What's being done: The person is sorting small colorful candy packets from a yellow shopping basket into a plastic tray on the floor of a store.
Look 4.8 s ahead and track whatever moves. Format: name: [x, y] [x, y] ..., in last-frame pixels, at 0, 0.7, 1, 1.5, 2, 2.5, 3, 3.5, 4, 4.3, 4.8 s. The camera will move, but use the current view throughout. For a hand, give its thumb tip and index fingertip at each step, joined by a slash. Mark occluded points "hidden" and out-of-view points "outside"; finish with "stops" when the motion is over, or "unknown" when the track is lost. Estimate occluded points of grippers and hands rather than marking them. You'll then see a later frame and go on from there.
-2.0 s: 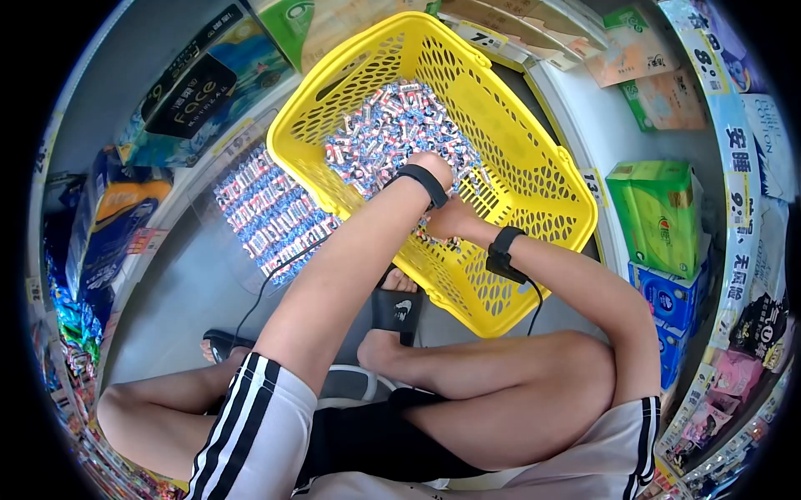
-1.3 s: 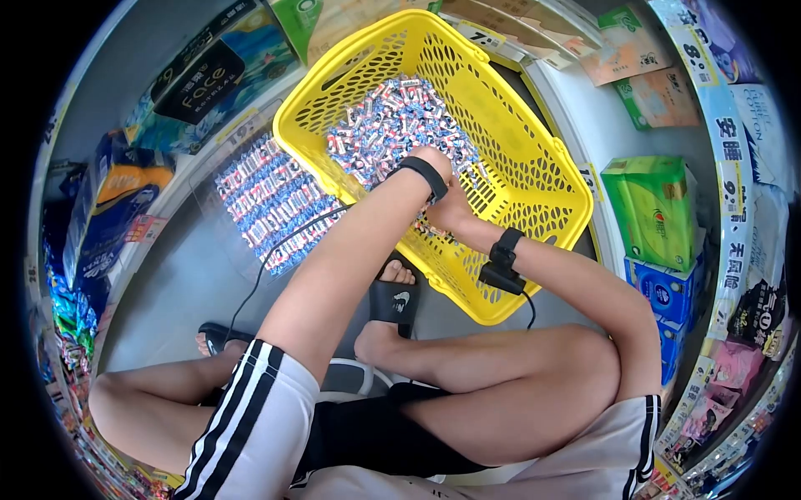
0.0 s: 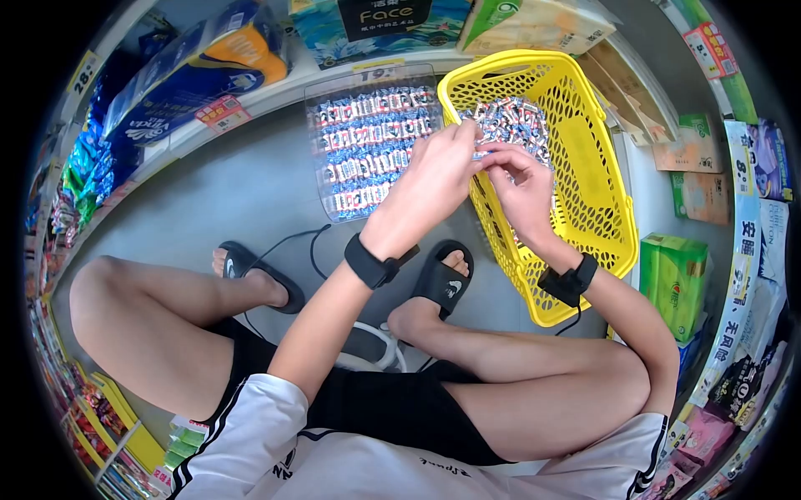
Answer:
small blue-and-white wrapped candies: [479, 155] [395, 171] [383, 169] [384, 175] [363, 168] [353, 165] stops
left hand: [477, 158]/[475, 134] [383, 172]/[385, 163] [367, 169]/[371, 162] [372, 179]/[372, 178] [367, 186]/[357, 168] [356, 204]/[348, 168] [355, 204]/[348, 172] [355, 204]/[346, 163] unknown
right hand: [493, 162]/[481, 156] [407, 168]/[407, 162] [387, 163]/[392, 160] [392, 171]/[396, 166] [365, 165]/[368, 154] [361, 161]/[364, 149] stops

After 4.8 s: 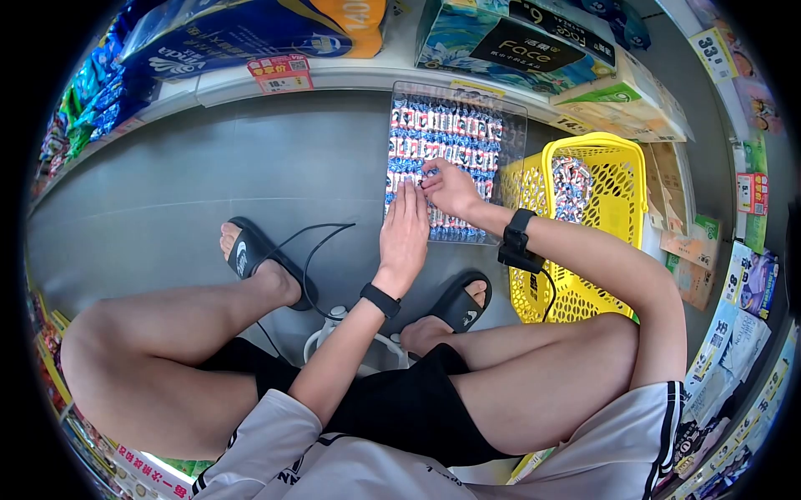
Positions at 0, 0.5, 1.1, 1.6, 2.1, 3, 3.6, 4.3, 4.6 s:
left hand: [412, 221]/[416, 184] [414, 222]/[415, 185] [450, 224]/[447, 217] [554, 284]/[559, 274] [581, 292]/[582, 289] [562, 273]/[567, 256] [558, 256]/[556, 248] [552, 257]/[547, 250] [552, 259]/[546, 249]
right hand: [428, 187]/[425, 168] [434, 192]/[431, 178] [457, 195]/[453, 192] [556, 228]/[553, 222] [565, 253]/[564, 248] [530, 279]/[531, 258] [536, 261]/[544, 238] [530, 254]/[530, 244] [534, 269]/[529, 257]

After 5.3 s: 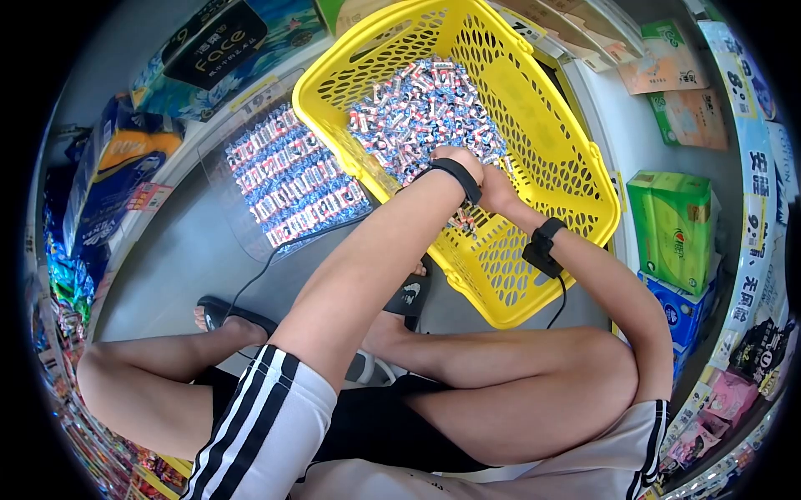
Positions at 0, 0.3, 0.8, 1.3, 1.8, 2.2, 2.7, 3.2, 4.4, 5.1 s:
small blue-and-white wrapped candies: hidden hidden hidden hidden [330, 169] [279, 186] [257, 194] [282, 204] [269, 201] [277, 202]
left hand: [474, 177]/[460, 177] [462, 179]/[458, 174] [471, 170]/[470, 167] [409, 162]/[422, 155] [302, 190]/[302, 168] [256, 214]/[250, 191] [248, 214]/[246, 189] [267, 221]/[265, 208] [276, 230]/[258, 210] [280, 228]/[260, 203]
right hand: [472, 187]/[469, 179] [459, 193]/[465, 166] [444, 193]/[439, 174] [431, 161]/[425, 151] [342, 172]/[336, 151] [295, 189]/[285, 173] [264, 190]/[255, 176] [291, 193]/[303, 189] [279, 192]/[272, 185] [288, 196]/[282, 192]

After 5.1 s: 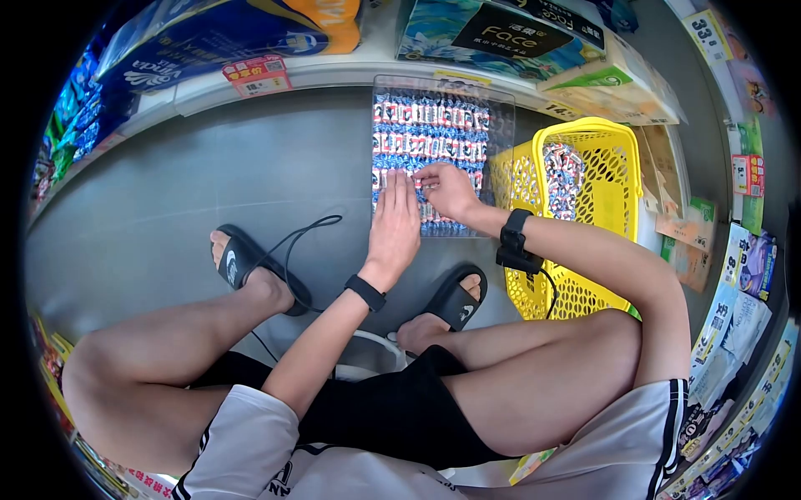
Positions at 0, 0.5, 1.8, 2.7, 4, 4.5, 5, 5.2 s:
left hand: [410, 209]/[406, 176] [412, 211]/[409, 176] [416, 212]/[411, 182] [413, 214]/[411, 182] [470, 207]/[464, 196] [583, 274]/[578, 269] [567, 254]/[570, 254] [568, 258]/[567, 251]
right hand: [429, 184]/[418, 176] [430, 185]/[417, 173] [431, 193]/[419, 180] [427, 207]/[415, 182] [487, 194]/[479, 187] [594, 219]/[589, 211] [518, 242]/[510, 231] [546, 268]/[541, 255]

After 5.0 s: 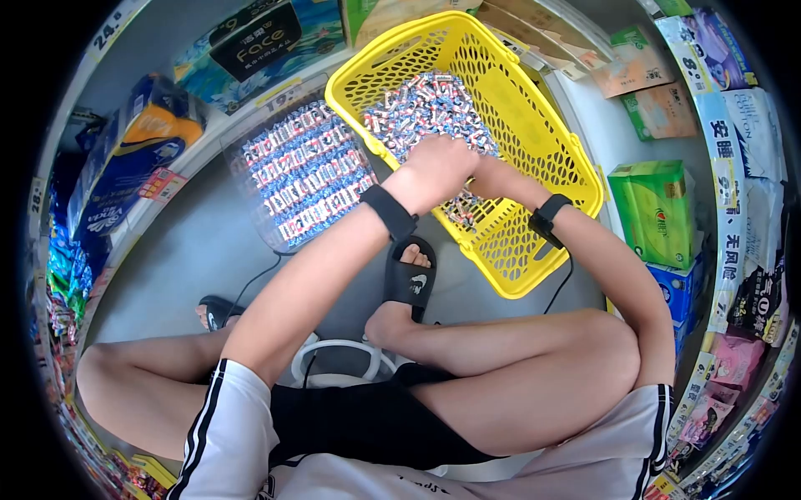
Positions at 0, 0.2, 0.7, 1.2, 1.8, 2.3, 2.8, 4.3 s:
left hand: [449, 169]/[457, 168] [465, 173]/[464, 167] [476, 160]/[474, 163] [471, 190]/[472, 178] [466, 177]/[463, 171] [464, 171]/[463, 167] [461, 147]/[460, 142] [281, 176]/[280, 176]
right hand: [463, 191]/[452, 186] [477, 198]/[468, 189] [472, 211]/[459, 187] [461, 203]/[460, 200] [470, 208]/[461, 182] [472, 210]/[450, 180] [473, 180]/[451, 159] [307, 166]/[303, 162]

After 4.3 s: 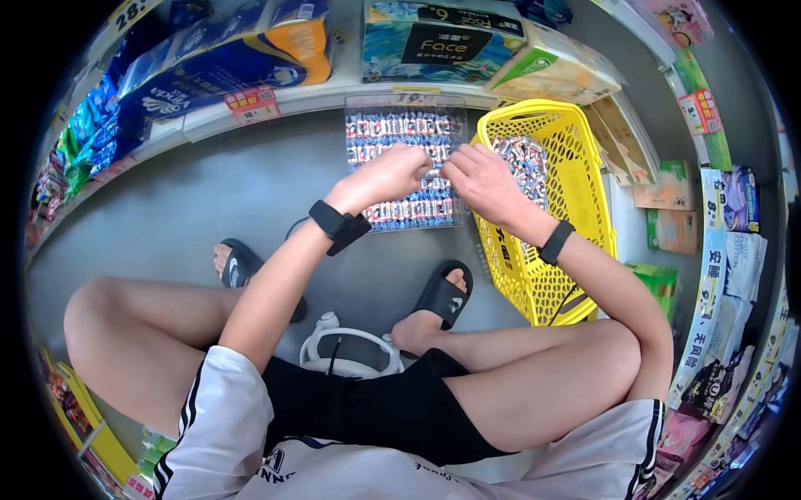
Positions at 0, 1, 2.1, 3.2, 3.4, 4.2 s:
small blue-and-white wrapped candies: [434, 172] [404, 176] [394, 180] [398, 180] [404, 179] hidden
left hand: [422, 169]/[420, 168] [397, 169]/[396, 166] [390, 208]/[390, 191] [391, 213]/[393, 187] [401, 212]/[402, 197] [539, 231]/[534, 225]
right hand: [459, 175]/[459, 170] [407, 171]/[412, 173] [404, 176]/[404, 170] [402, 181]/[403, 179] [411, 178]/[411, 174] [537, 157]/[534, 160]

